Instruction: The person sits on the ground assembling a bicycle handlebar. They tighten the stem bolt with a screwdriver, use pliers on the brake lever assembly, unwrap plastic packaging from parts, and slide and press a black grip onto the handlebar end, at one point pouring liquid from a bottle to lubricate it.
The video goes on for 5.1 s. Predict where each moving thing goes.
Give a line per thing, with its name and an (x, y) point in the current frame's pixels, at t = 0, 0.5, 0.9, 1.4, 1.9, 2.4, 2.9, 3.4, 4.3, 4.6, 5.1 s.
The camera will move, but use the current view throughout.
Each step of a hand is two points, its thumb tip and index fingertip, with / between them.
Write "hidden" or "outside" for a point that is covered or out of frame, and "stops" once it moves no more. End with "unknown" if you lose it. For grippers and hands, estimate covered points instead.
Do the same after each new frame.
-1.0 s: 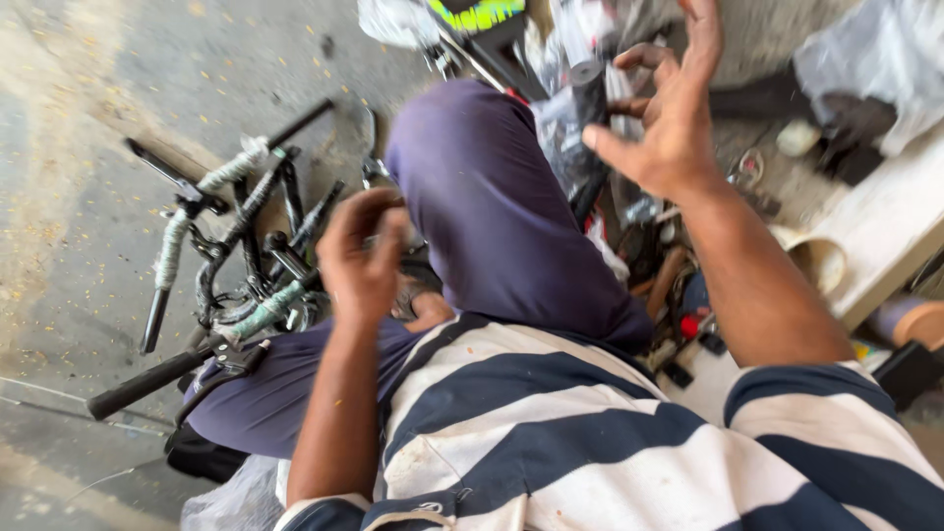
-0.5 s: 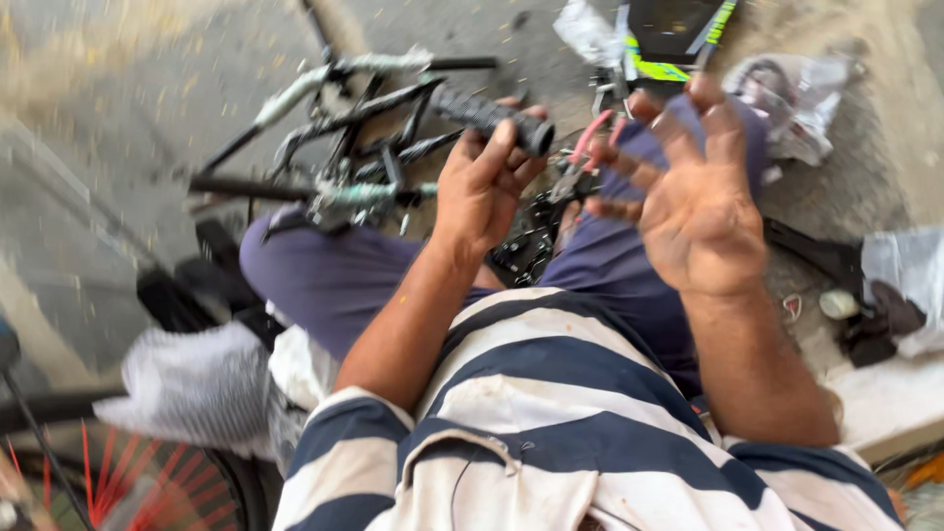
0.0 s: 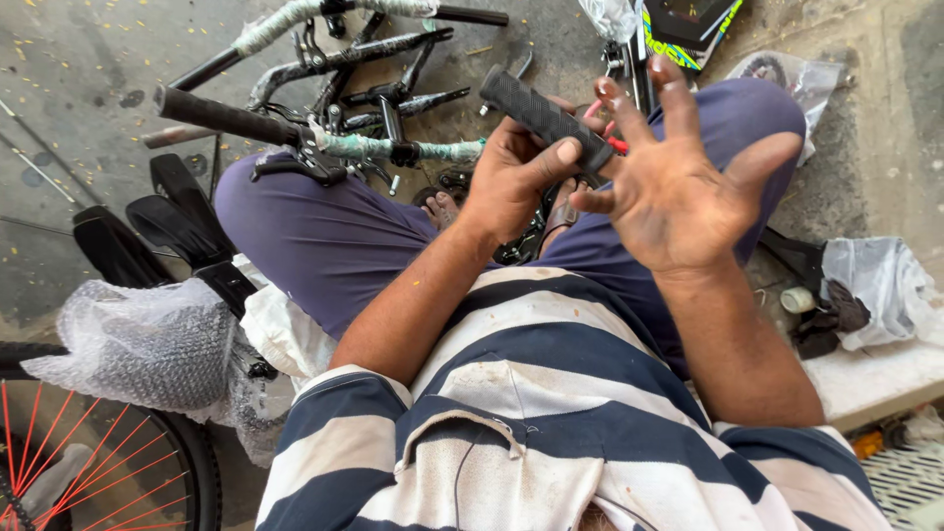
loose black rubber grip: (543, 118) (510, 104) (538, 123) (512, 125) (524, 132) (523, 140) (523, 139) (521, 148) (517, 146) (529, 151) (467, 123)
left hand: (560, 138)/(557, 102) (537, 115)/(534, 101) (556, 134)/(549, 115) (538, 119)/(532, 123) (556, 142)/(547, 125) (558, 146)/(556, 147) (545, 131)/(541, 136) (565, 146)/(531, 132) (566, 141)/(532, 130) (574, 148)/(538, 132) (525, 115)/(488, 106)
right hand: (795, 154)/(667, 71) (735, 227)/(677, 99) (774, 174)/(638, 113) (574, 274)/(593, 155) (670, 196)/(569, 145) (590, 192)/(562, 155) (556, 228)/(608, 124) (558, 214)/(592, 123) (597, 241)/(609, 124) (748, 185)/(661, 97) (564, 247)/(574, 145)

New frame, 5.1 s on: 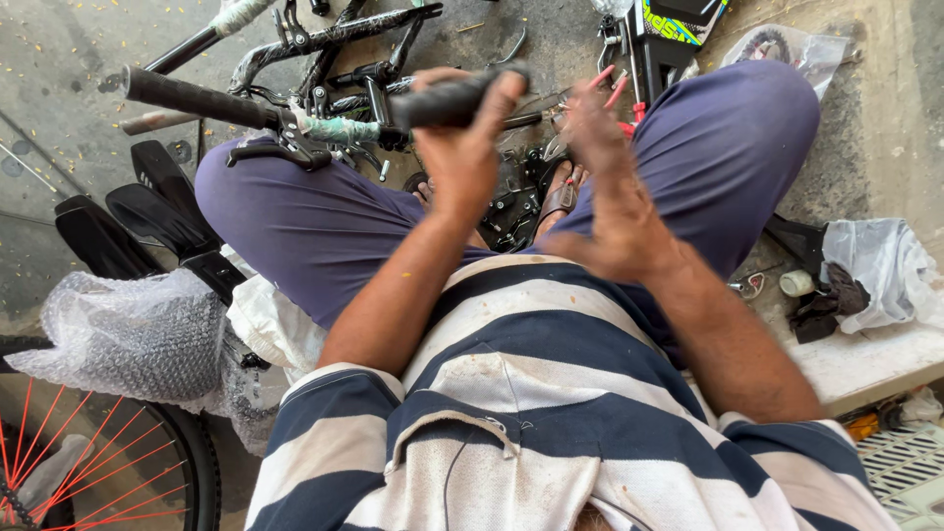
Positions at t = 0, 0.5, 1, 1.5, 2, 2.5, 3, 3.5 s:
loose black rubber grip: (457, 99) (515, 120) (518, 132) (524, 114) (627, 58) (664, 43) (660, 169) (657, 240)
handlebar with green wrap, grip and brake lever: (391, 136) (391, 136) (391, 136) (391, 136) (391, 138) (373, 93) outside outside
left hand: (519, 90)/(480, 80) (566, 130)/(526, 112) (572, 136)/(534, 115) (551, 117)/(561, 114) (468, 101)/(469, 91) (471, 75)/(455, 58) outside outside
right hand: (561, 231)/(571, 122) (571, 183)/(571, 169) (546, 235)/(558, 205) (558, 168)/(565, 95) (635, 84)/(666, 7) (680, 52)/outside unknown

